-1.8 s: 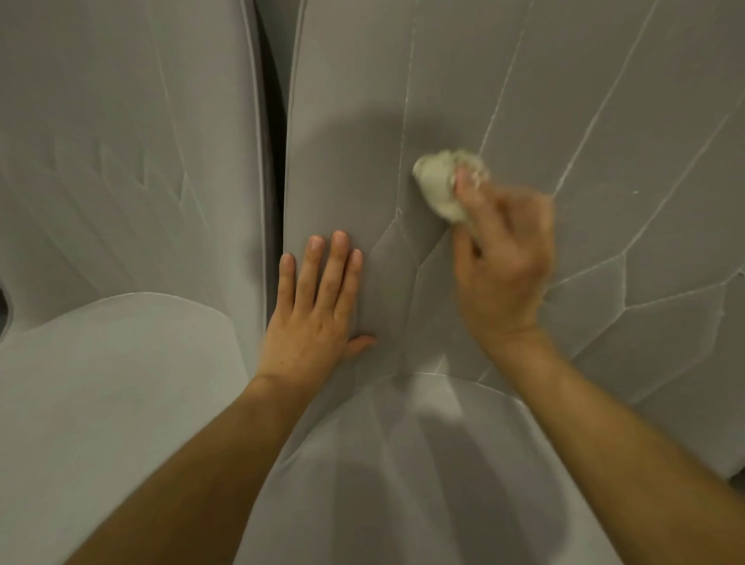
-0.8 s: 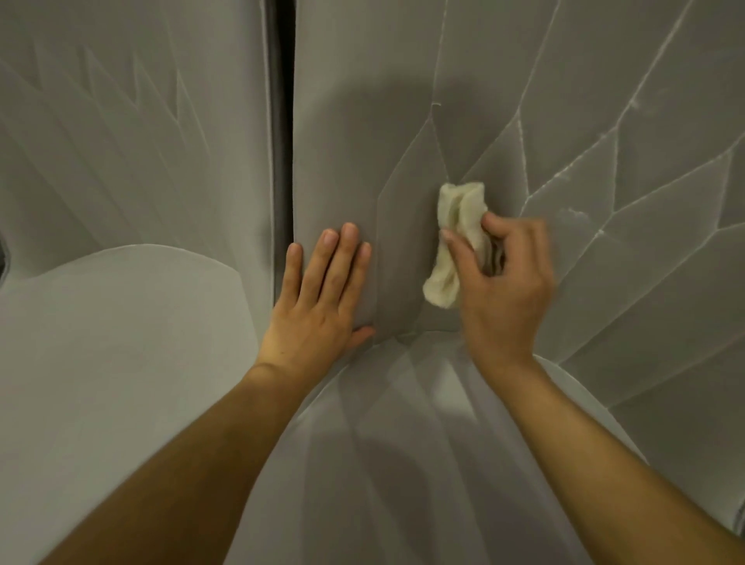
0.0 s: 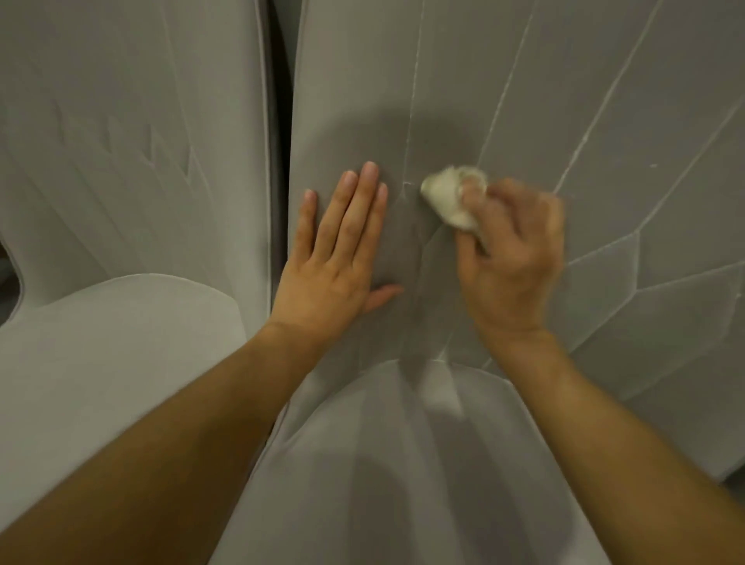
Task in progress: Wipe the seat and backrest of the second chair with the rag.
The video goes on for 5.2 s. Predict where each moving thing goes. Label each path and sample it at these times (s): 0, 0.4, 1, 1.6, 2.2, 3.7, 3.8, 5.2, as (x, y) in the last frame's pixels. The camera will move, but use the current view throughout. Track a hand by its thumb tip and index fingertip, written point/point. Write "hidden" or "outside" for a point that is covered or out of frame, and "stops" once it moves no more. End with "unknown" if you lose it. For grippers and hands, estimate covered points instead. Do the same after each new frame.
pale yellow rag: (452, 196) outside outside outside outside (552, 119) (574, 91) (538, 160)
left hand: (396, 269)/(372, 177) (424, 200)/(405, 48) (470, 133)/outside (474, 136)/outside (488, 138)/outside (442, 229)/(474, 24) (439, 242)/(467, 42) (394, 307)/(406, 205)
right hand: (479, 197)/(468, 185) outside outside outside outside (578, 137)/(572, 110) (597, 108)/(603, 74) (559, 182)/(562, 151)

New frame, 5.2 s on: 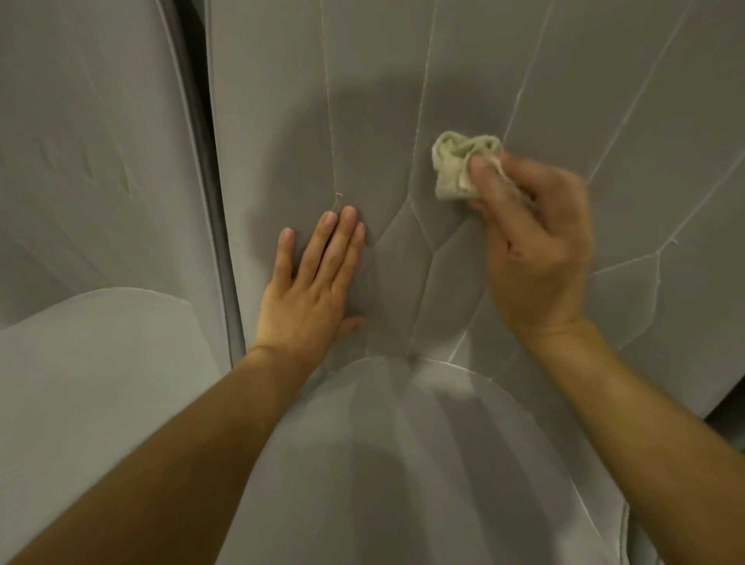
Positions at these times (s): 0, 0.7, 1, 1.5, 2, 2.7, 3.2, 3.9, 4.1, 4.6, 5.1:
pale yellow rag: (463, 165) (401, 317) (409, 273) (411, 316) (450, 331) outside outside outside (622, 161) (711, 148) outside
left hand: (352, 310)/(345, 213) (362, 339)/(338, 270) (360, 346)/(338, 278) (361, 353)/(355, 280) (388, 309)/(422, 223) (435, 211)/(438, 9) (486, 148)/outside (564, 150)/outside (567, 162)/outside (557, 208)/outside (532, 265)/(588, 67)
right hand: (485, 185)/(482, 156) (422, 319)/(414, 308) (424, 288)/(424, 272) (426, 326)/(425, 308) (470, 342)/(456, 320) outside outside (721, 35)/(692, 37) (663, 183)/(633, 158) (723, 181)/outside outside

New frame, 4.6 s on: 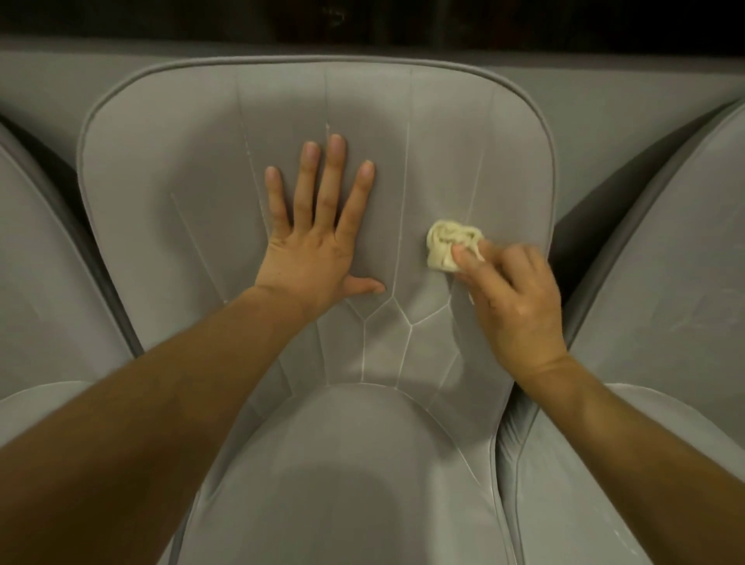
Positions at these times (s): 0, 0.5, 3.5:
pale yellow rag: (452, 246) (461, 213) (443, 348)
left hand: (383, 283)/(363, 145) (382, 318)/(372, 205) (412, 359)/(413, 277)
right hand: (465, 262)/(468, 234) (473, 231)/(463, 211) (470, 350)/(459, 333)

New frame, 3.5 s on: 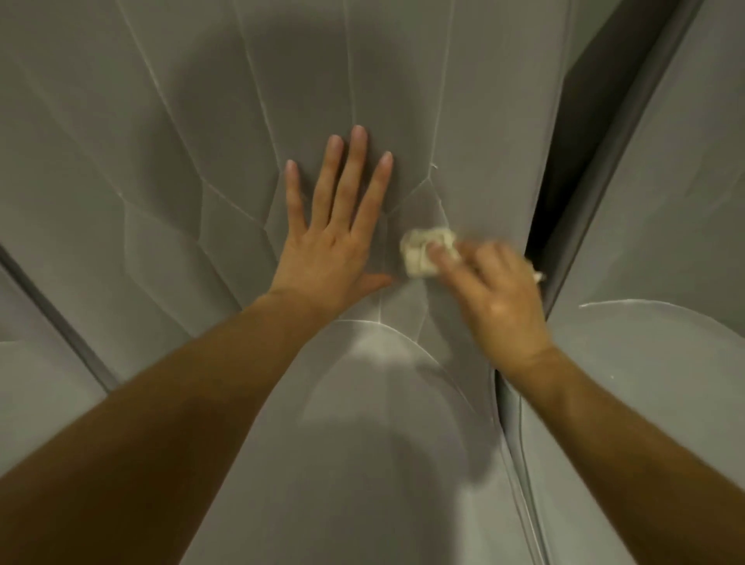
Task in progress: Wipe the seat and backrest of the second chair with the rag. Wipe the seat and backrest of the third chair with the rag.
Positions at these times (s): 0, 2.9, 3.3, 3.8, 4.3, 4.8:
pale yellow rag: (426, 252) (469, 408) (575, 456) (676, 439) (676, 393) (669, 347)
left hand: (390, 273)/(380, 151) (400, 364)/(420, 256) (436, 440)/(425, 351) (572, 492)/(537, 398) (633, 494)/(579, 385) (632, 487)/(566, 375)
right hand: (459, 249)/(445, 232) (486, 426)/(469, 424) (588, 475)/(578, 450) (683, 445)/(681, 442) (689, 409)/(681, 389) (686, 352)/(682, 347)

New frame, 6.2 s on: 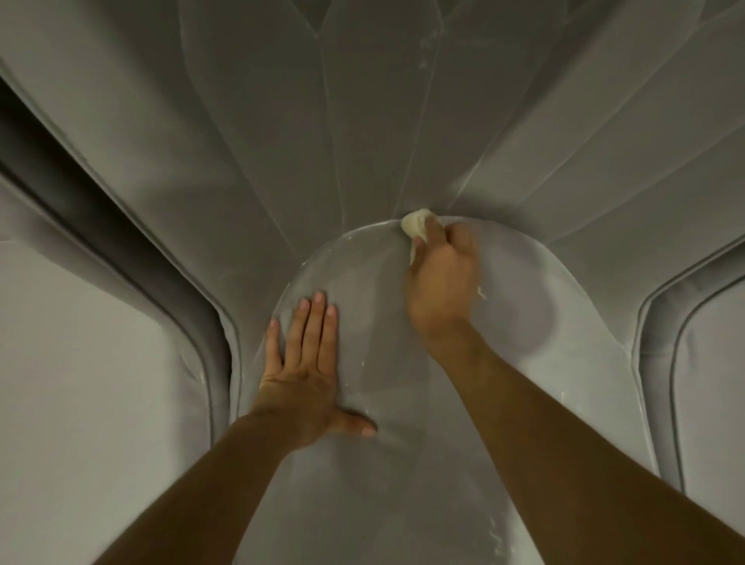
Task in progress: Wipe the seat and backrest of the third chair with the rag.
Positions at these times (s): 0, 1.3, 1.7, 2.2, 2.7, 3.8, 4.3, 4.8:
pale yellow rag: (416, 226) (388, 235) (330, 248) (351, 252) (273, 339) (376, 320) (403, 369) (471, 403)
left hand: (384, 426)/(321, 300) (325, 399)/(242, 310) (328, 397)/(247, 309) (327, 417)/(235, 329) (322, 434)/(211, 342) (378, 540)/(279, 416) outside/(300, 454) (455, 553)/(371, 429)
right hand: (424, 250)/(428, 227) (397, 248)/(394, 225) (339, 256)/(337, 230) (363, 269)/(356, 245) (297, 358)/(281, 338) (383, 335)/(377, 306) (417, 389)/(405, 351) (482, 426)/(474, 380)

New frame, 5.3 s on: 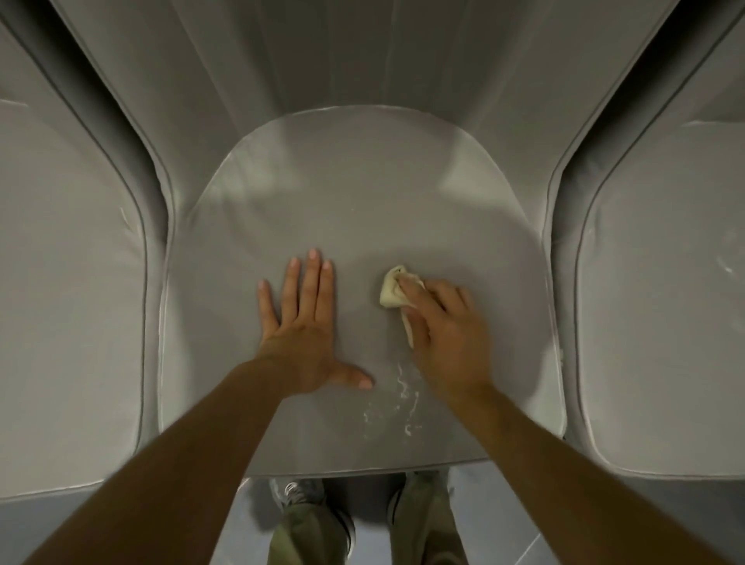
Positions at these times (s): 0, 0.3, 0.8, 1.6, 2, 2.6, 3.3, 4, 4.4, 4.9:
pale yellow rag: (398, 289) (502, 192) (409, 199) (432, 274) (423, 327) (392, 357) (356, 341) (308, 344) (298, 329) (265, 395)
left hand: (378, 384)/(322, 258) (379, 383)/(325, 257) (361, 352)/(276, 240) (331, 427)/(262, 297) (333, 452)/(271, 321) (296, 476)/(243, 343) (241, 482)/(166, 355) (246, 471)/(162, 357) (247, 468)/(164, 357) (241, 476)/(167, 367)
right hand: (405, 306)/(399, 281) (512, 202)/(518, 179) (417, 213)/(415, 183) (442, 287)/(440, 261) (431, 348)/(435, 311) (394, 380)/(405, 340) (357, 360)/(368, 326) (327, 324)/(326, 308) (294, 350)/(322, 312) (273, 411)/(286, 377)

